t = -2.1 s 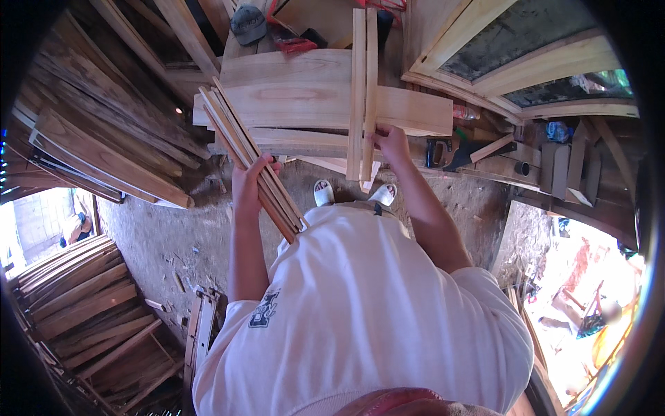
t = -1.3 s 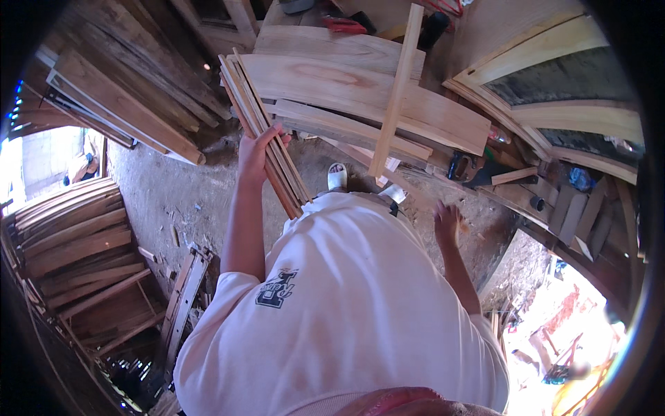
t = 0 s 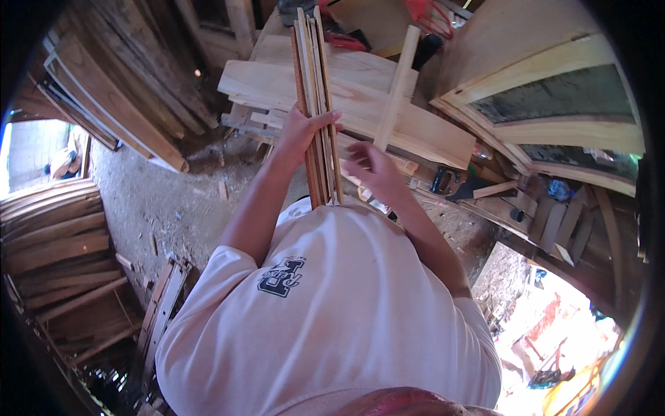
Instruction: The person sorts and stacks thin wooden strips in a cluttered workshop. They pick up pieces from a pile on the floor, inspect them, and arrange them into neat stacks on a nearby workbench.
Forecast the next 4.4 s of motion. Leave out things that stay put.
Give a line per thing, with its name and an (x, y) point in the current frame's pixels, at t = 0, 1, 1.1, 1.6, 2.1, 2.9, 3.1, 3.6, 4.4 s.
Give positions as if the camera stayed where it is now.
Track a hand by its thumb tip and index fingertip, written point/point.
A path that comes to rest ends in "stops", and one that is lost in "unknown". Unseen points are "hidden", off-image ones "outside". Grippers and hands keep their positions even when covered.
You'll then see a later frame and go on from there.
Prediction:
bundle of thin wooden strips: (317, 109) (266, 138) (267, 138) (280, 139) (284, 141) (287, 158) (286, 161) (288, 169) (291, 171)
thin wooden strip: hidden (403, 123) (404, 122) (495, 187) (485, 206) (502, 199) stops
thin wooden strip: (495, 189) (495, 189) (495, 189) (495, 189) (495, 189) (495, 189) (496, 187) (510, 199) (506, 198)
left hand: (336, 114)/(326, 110) (284, 128)/(278, 129) (285, 128)/(279, 129) (292, 124)/(288, 126) (296, 121)/(291, 125) (300, 139)/(293, 143) (301, 144)/(291, 148) (300, 154)/(294, 158) (306, 158)/(296, 164)
right hand: (349, 166)/(351, 156) (386, 159)/(383, 156) (385, 159)/(382, 157) (444, 212)/(442, 207) (459, 200)/(458, 202) (478, 194)/(477, 199) (474, 185)/(476, 194) (476, 195)/(475, 204) (478, 190)/(478, 202)

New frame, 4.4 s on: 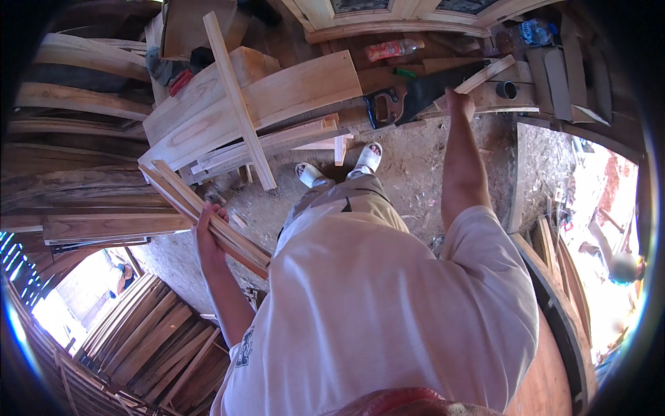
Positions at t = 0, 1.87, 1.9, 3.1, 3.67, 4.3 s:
bundle of thin wooden strips: (206, 218) (180, 187) (178, 187) (190, 207) (194, 193) (203, 197)
thin wooden strip: (478, 83) (459, 79) stops
thin wooden strip: (478, 80) (457, 76) stops
thin wooden strip: hidden hidden hidden (267, 103) (271, 99) (450, 96)
left hand: (206, 202)/(210, 206) (178, 183)/(187, 172) (178, 184)/(187, 173) (186, 197)/(190, 193) (190, 184)/(195, 181) (197, 181)/(202, 180)
right hand: (445, 87)/(457, 98) (213, 206)/(221, 197) (212, 204)/(220, 197) (293, 124)/(294, 125) (296, 124)/(296, 121) (440, 112)/(440, 110)

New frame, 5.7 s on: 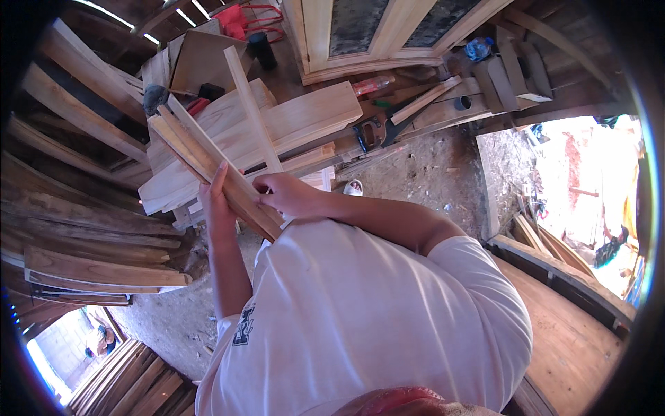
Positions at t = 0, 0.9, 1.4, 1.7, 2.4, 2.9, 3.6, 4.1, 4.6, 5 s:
bundle of thin wooden strips: (216, 168) (200, 215) (204, 210) (208, 206) (218, 214) (227, 202) (208, 181) (204, 188) (206, 208) (212, 213)
thin wooden strip: (216, 154) (267, 140) (271, 139) (284, 129) (426, 99) (417, 105) stops
thin wooden strip: hidden hidden hidden hidden hidden hidden (209, 156) (262, 136) (323, 100) (422, 115)
left hand: (225, 163)/(225, 163) (204, 201)/(204, 201) (208, 196)/(207, 197) (210, 191)/(211, 194) (217, 201)/(217, 204) (220, 195)/(221, 198) (216, 164)/(225, 161) (205, 175)/(215, 174) (200, 200)/(206, 195) (203, 202)/(207, 197)
right hand: (255, 201)/(256, 192) (302, 164)/(300, 164) (301, 172)/(299, 172) (305, 167)/(302, 165) (401, 111)/(400, 113) (406, 128)/(410, 133) (250, 214)/(257, 193) (292, 163)/(286, 161) (337, 150)/(331, 142) (404, 139)/(403, 135)

